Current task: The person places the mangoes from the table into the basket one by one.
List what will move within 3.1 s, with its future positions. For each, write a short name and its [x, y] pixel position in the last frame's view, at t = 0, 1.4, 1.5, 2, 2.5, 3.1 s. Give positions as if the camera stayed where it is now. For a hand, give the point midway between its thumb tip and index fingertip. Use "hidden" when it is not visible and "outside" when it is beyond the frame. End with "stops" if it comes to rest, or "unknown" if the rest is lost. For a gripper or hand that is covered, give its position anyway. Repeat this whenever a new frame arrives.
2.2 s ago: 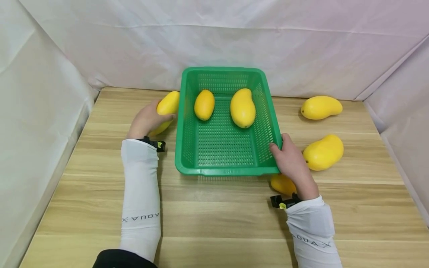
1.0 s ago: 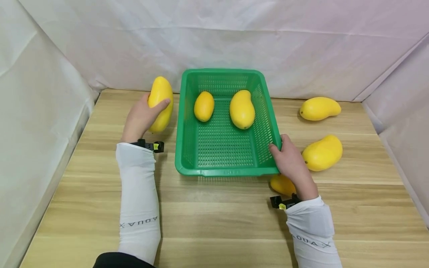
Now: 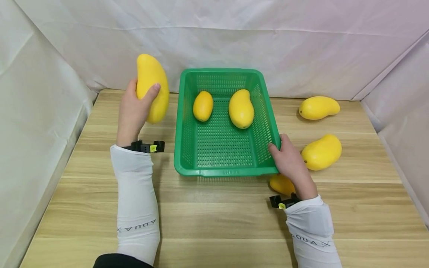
long yellow mango: [153, 88] [198, 85] [205, 88] [211, 95] [217, 103] [216, 100]
left hand: [150, 80] [198, 79] [204, 81] [211, 88] [216, 99] [216, 92]

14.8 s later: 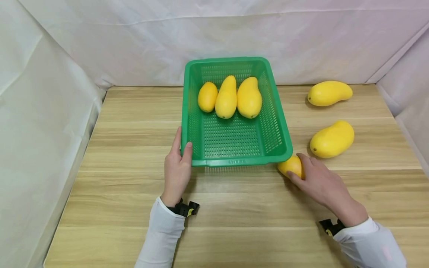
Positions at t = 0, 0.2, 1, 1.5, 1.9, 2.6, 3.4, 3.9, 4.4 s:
small orange-yellow mango: [296, 167] [295, 170] [290, 180] [289, 181] [288, 181] [286, 175] [270, 133] [253, 118] [234, 116]
right hand: [295, 163] [292, 167] [288, 176] [284, 180] [281, 180] [280, 175] [264, 132] [248, 117] [230, 116]

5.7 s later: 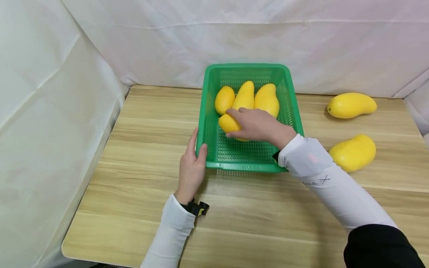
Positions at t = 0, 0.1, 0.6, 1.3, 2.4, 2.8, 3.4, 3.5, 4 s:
small orange-yellow mango: [234, 127] [233, 127] [233, 136] [228, 138] [222, 134] [220, 132] stops
right hand: [226, 125] [224, 124] [222, 131] [221, 135] [219, 133] [221, 132] [224, 125] [223, 125] [227, 116]

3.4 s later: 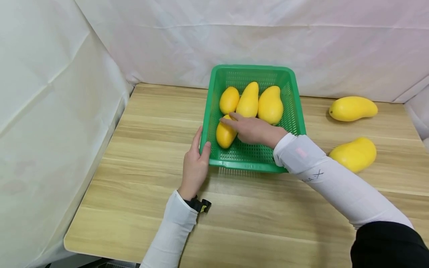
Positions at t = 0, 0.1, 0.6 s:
right hand: [230, 126] [230, 125] [234, 116]

